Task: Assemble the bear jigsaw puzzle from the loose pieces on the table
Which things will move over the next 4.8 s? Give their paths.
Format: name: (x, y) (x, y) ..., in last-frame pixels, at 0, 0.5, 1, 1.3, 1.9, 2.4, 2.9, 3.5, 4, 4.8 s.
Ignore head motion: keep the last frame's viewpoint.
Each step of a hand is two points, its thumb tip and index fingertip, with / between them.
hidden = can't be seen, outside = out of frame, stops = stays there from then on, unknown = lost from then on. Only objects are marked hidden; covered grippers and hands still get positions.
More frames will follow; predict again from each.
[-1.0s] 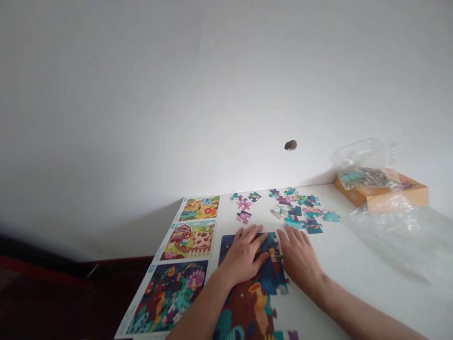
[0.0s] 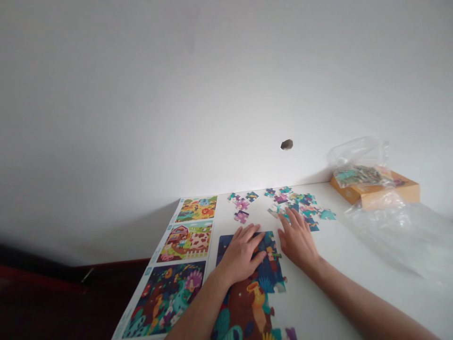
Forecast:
right hand: (284, 230)/(280, 216) (288, 224)/(282, 214) (285, 221)/(281, 214) (286, 223)/(275, 216) (279, 224)/(273, 212) (280, 220)/(280, 209) (286, 222)/(278, 211) (275, 226)/(270, 217) (276, 213)/(277, 202) (280, 210)/(284, 203)

